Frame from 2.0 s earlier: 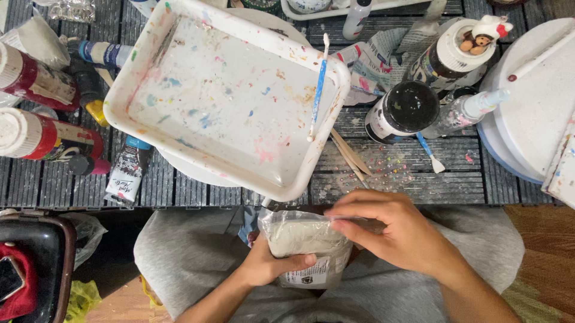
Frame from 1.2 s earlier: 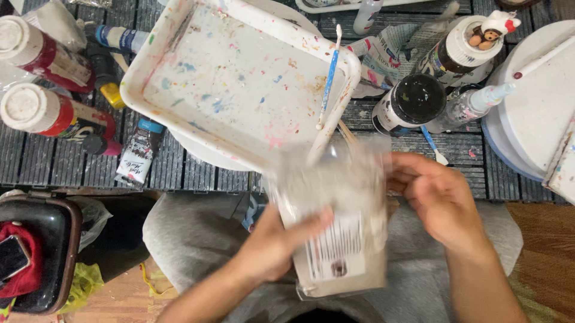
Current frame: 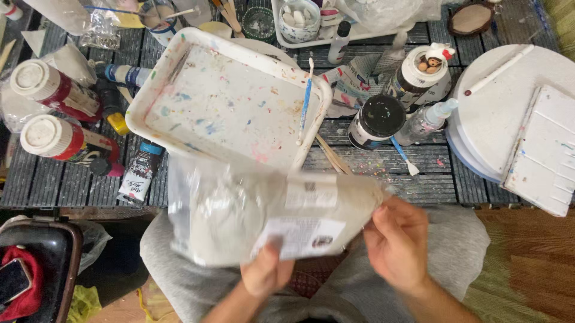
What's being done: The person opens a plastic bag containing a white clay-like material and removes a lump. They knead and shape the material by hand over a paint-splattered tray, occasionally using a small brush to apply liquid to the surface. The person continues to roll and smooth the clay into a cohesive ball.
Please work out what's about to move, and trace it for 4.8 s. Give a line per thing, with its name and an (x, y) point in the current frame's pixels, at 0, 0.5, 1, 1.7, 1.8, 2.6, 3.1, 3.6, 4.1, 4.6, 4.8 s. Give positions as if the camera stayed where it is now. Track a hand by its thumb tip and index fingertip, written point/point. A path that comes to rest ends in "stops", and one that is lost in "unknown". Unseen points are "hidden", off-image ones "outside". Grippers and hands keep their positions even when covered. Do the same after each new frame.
plastic bag of white clay: (274, 214) (335, 273) (329, 289) (327, 253) (328, 254) (322, 308) (313, 306) (312, 307) (313, 307) (316, 304) (314, 310)
left hand: (276, 241)/(300, 205) (237, 319)/(302, 267) (321, 273)/(326, 262) (316, 237)/(322, 228) (315, 232)/(322, 228) (360, 287)/(333, 228) (325, 277)/(328, 266) (324, 270)/(322, 266) (325, 270)/(326, 267) (324, 266)/(324, 264) (326, 272)/(328, 270)
right hand: (380, 216)/(367, 205) (387, 215)/(380, 219) (348, 252)/(340, 237) (342, 238)/(338, 221) (346, 239)/(344, 221) (339, 262)/(334, 255) (339, 269)/(333, 263) (333, 267)/(332, 261) (330, 273)/(328, 265) (331, 270)/(331, 260) (336, 277)/(332, 271)

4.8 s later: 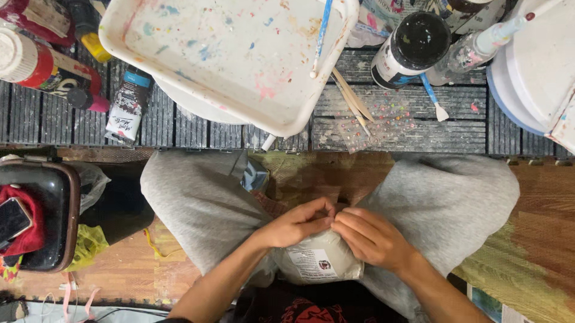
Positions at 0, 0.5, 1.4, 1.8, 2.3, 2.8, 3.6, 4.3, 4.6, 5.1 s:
plastic bag of white clay: (316, 257) (327, 249) (340, 222) (353, 192) (351, 182) (315, 173) (327, 125) (355, 108) (350, 103) (347, 133)
left hand: (330, 222)/(333, 221) (331, 212)/(351, 204) (368, 188)/(369, 164) (361, 197)/(355, 145) (351, 200)/(335, 144) (322, 182)/(297, 131) (328, 131)/(314, 92) (359, 120)/(338, 84) (354, 109)/(332, 79) (367, 156)/(330, 111)
right hand: (341, 227)/(337, 221) (344, 226)/(344, 217) (397, 156)/(406, 138) (442, 183)/(439, 163) (458, 139)/(449, 134) (513, 56)/(497, 66) (502, 92)/(412, 48) (362, 128)/(366, 97) (357, 122)/(361, 94) (344, 143)/(348, 134)

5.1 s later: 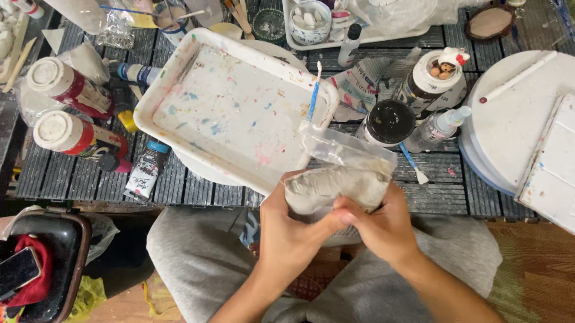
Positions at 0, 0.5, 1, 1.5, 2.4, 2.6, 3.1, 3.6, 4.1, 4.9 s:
plastic bag of white clay: (338, 193) (354, 206) (341, 202) (354, 167) (337, 221) (341, 191) (360, 189) (369, 181) (364, 184) (366, 170)
left hand: (353, 216)/(320, 174) (379, 255)/(341, 202) (346, 232)/(332, 179) (343, 191)/(316, 159) (348, 258)/(339, 214) (358, 218)/(331, 193) (368, 203)/(360, 165) (381, 202)/(370, 159) (373, 205)/(365, 163) (375, 197)/(361, 158)
right hand: (337, 201)/(341, 191) (367, 233)/(357, 177) (366, 196)/(346, 170) (355, 185)/(365, 147) (364, 235)/(360, 195) (366, 212)/(378, 144) (388, 186)/(377, 166) (383, 167)/(374, 156) (372, 157)/(374, 151) (362, 144)/(366, 144)

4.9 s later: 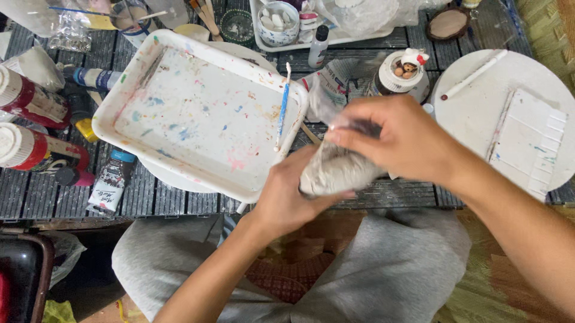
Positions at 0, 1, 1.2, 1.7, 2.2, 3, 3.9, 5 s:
plastic bag of white clay: (340, 169) (336, 158) (336, 159) (340, 154) (334, 145) (350, 148) (345, 149) (342, 154)
left hand: (350, 195)/(335, 158) (336, 186)/(325, 141) (337, 186)/(322, 139) (338, 180)/(324, 138) (336, 168)/(304, 129) (341, 171)/(318, 131) (336, 197)/(327, 129) (313, 133)/(310, 133)
right hand: (335, 144)/(339, 143) (343, 184)/(355, 178) (345, 185)/(355, 180) (354, 185)/(362, 178) (338, 186)/(342, 181) (345, 181)/(358, 175) (349, 177)/(355, 171) (345, 197)/(343, 188)

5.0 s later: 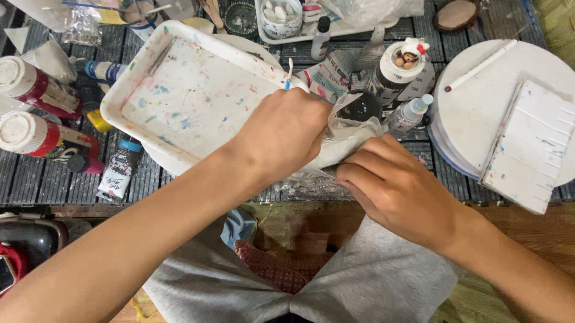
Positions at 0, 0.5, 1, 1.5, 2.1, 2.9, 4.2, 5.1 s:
plastic bag of white clay: (341, 145) (341, 147) (330, 153) (317, 160) (318, 156) (345, 147) (348, 183) (355, 181)
left hand: (313, 125)/(311, 125) (306, 127)/(315, 116) (304, 120)/(310, 113) (311, 123)/(306, 113) (315, 198)/(301, 121) (350, 165)/(333, 135) (348, 190)/(354, 163) (344, 196)/(347, 170)
right hand: (344, 189)/(342, 179) (341, 195)/(342, 184) (342, 203)/(345, 184) (345, 179)/(334, 143) (345, 169)/(321, 132) (363, 166)/(359, 126) (379, 187)/(357, 161) (384, 187)/(353, 173)

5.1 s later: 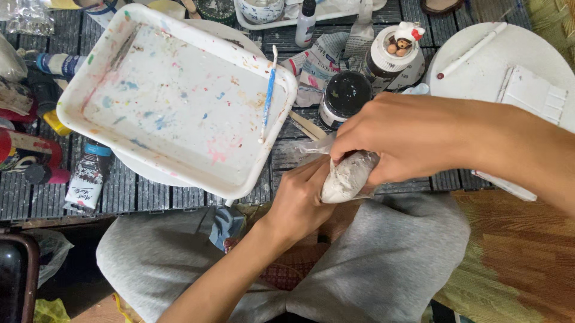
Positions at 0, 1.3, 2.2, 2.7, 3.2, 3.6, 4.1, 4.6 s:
plastic bag of white clay: (347, 176) (319, 175) (328, 155) (330, 146) (336, 129) (335, 131) (345, 136) (355, 166)
left hand: (336, 191)/(338, 164) (328, 192)/(324, 173) (331, 165)/(325, 140) (334, 156)/(325, 134) (347, 148)/(323, 118) (348, 147)/(330, 117) (349, 149)/(338, 118) (341, 170)/(352, 141)
right hand: (377, 182)/(344, 167) (342, 183)/(327, 167) (359, 144)/(349, 130) (362, 142)/(357, 127) (368, 125)/(364, 117) (370, 131)/(362, 120) (394, 143)/(380, 124) (402, 162)/(391, 153)

